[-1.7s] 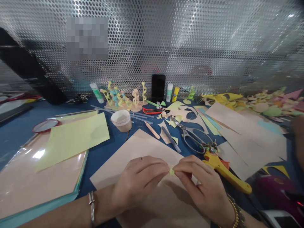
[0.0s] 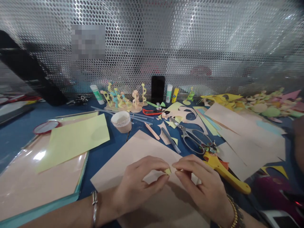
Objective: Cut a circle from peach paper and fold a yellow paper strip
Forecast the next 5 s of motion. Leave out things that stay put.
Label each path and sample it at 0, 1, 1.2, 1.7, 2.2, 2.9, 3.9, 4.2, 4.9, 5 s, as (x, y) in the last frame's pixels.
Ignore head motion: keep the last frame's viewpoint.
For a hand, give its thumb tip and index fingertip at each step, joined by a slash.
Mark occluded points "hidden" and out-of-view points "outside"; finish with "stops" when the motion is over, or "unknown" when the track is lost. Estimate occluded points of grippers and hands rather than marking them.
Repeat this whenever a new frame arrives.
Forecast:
left hand: (163, 173)/(169, 169) (164, 174)/(171, 171) (164, 173)/(171, 171) (165, 173)/(172, 172) (165, 173)/(172, 170) (163, 172)/(167, 173) (161, 171)/(164, 175) stops
right hand: (177, 173)/(172, 169) (177, 174)/(174, 175) (177, 173)/(173, 173) (177, 175)/(173, 175) (176, 174)/(173, 175) (178, 174)/(175, 177) (176, 176)/(174, 180) stops

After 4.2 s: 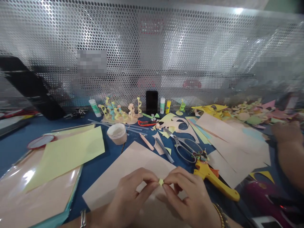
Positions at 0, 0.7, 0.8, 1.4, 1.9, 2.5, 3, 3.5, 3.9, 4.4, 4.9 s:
left hand: (154, 182)/(156, 186) (156, 181)/(157, 184) (155, 182)/(157, 185) (155, 183)/(157, 186) (155, 182)/(155, 187) (157, 183)/(161, 178) (154, 179)/(159, 181) (155, 178)/(158, 180) (154, 178)/(158, 180) (155, 178)/(158, 181) (156, 176)/(159, 178)
right hand: (167, 185)/(165, 188) (167, 185)/(164, 187) (167, 185)/(165, 187) (167, 184)/(165, 188) (166, 185)/(164, 189) (167, 183)/(164, 187) (166, 181)/(163, 184) (166, 180)/(162, 183) (167, 179)/(164, 185) (166, 180)/(163, 185) (169, 177)/(165, 178)

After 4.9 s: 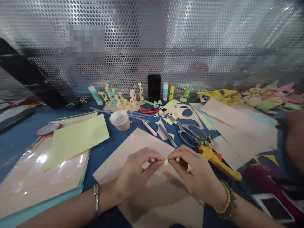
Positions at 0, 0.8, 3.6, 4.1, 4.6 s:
small yellow paper star: (166, 161) (156, 162) stops
yellow paper sheet: (77, 139) (77, 139) hidden hidden (148, 197)
left hand: (159, 159)/(162, 160) (151, 159)/(156, 160) unknown
right hand: (172, 160)/(168, 161) (204, 189)/(197, 194) (176, 193)/(169, 180) (196, 190)/(177, 174) (204, 201)/(183, 204)

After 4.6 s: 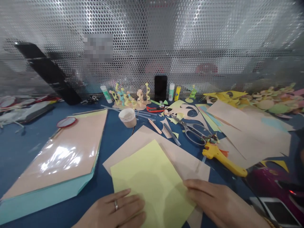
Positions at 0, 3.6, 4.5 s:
yellow paper sheet: (151, 185) (154, 186) (151, 176)
peach paper sheet with round hole: (156, 171) (155, 149) (156, 149)
peach paper circle: hidden (162, 125) (171, 133)
left hand: (134, 222)/(147, 217) (145, 218)/(157, 213) (145, 198)/(157, 191)
right hand: (204, 196)/(183, 196) (152, 141)/(149, 138) (182, 149)/(175, 143)

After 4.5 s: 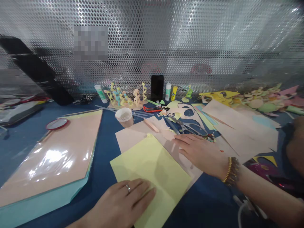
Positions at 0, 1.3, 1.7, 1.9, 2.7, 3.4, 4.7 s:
yellow paper sheet: (150, 177) (161, 164) (162, 163) (161, 157) (162, 160) (162, 157) (162, 167)
peach paper sheet with round hole: (154, 149) (153, 162) stops
left hand: (144, 200)/(156, 193) (132, 167)/(149, 164) (142, 193)/(144, 181) (140, 181)/(143, 182) (156, 202)/(166, 183) (154, 196)/(165, 181) (151, 197)/(159, 195)
right hand: (180, 149)/(173, 143) (185, 213)/(175, 191) (187, 190)/(178, 189) (185, 183)/(180, 181) (183, 169)/(179, 163) (185, 176)/(177, 173) (182, 189)/(175, 189)

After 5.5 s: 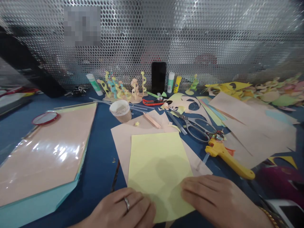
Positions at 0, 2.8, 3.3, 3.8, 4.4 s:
yellow paper sheet: (161, 174) hidden hidden (68, 125) (68, 125)
right hand: (192, 200)/(180, 195) (213, 197)/(200, 190) (187, 201)/(178, 190) (187, 210)/(177, 190) (187, 207)/(184, 199)

